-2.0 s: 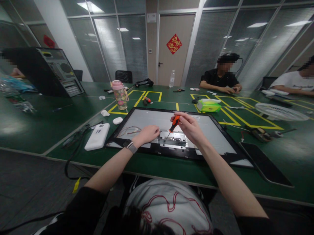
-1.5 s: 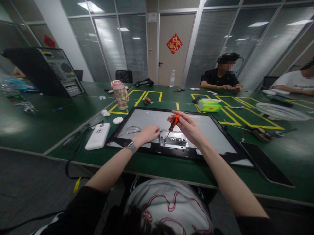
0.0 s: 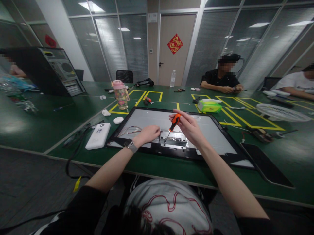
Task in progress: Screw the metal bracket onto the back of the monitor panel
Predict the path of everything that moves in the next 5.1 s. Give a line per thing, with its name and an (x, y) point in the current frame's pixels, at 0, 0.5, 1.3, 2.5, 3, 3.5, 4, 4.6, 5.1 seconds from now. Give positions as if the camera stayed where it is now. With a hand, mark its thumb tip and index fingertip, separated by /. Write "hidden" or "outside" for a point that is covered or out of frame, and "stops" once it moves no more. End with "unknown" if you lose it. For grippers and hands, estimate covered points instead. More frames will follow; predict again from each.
orange and black screwdriver: (172, 127) (172, 127) (173, 127) (172, 127) (172, 127) (184, 124) (181, 126) stops
right hand: (180, 117)/(174, 111) (180, 117)/(175, 112) (179, 119)/(176, 117) (178, 120)/(173, 113) (174, 122)/(175, 111) (181, 118)/(181, 111) (179, 120)/(178, 114) stops

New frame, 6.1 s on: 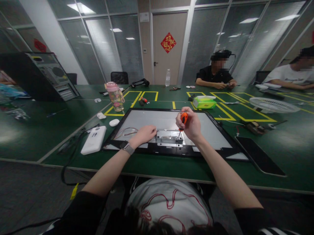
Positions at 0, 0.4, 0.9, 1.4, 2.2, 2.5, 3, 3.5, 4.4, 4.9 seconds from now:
right hand: (184, 112)/(184, 112) (183, 112)/(182, 115) (182, 110)/(182, 115) (183, 109)/(180, 114) (184, 108)/(180, 118) (183, 109)/(176, 112) (174, 116)/(174, 113) (175, 116)/(173, 114) (179, 114)/(173, 113) (179, 113)/(174, 114)

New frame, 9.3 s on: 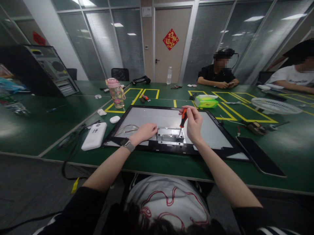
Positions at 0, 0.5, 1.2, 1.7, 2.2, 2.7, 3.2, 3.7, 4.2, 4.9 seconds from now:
right hand: (188, 108)/(183, 109) (189, 108)/(182, 109) (182, 111)/(180, 111) (182, 112)/(176, 110) (180, 114)/(177, 112) (180, 114)/(178, 112) (179, 113)/(180, 113) (179, 114)/(179, 111) (180, 114)/(177, 111) (183, 114)/(177, 112)

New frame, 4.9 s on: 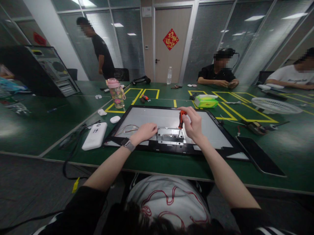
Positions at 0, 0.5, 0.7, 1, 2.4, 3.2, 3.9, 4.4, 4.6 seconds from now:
orange and black screwdriver: (181, 122) (181, 123) (180, 122) (181, 123) (181, 122) (181, 123) (179, 121) (172, 123) (171, 123)
right hand: (183, 114)/(177, 112) (177, 114)/(178, 111) (181, 113)/(176, 109) (180, 113)/(178, 110) (179, 113)/(177, 110) (180, 113)/(179, 111) (179, 116)/(178, 108) (175, 116)/(177, 109) (173, 118)/(174, 110)

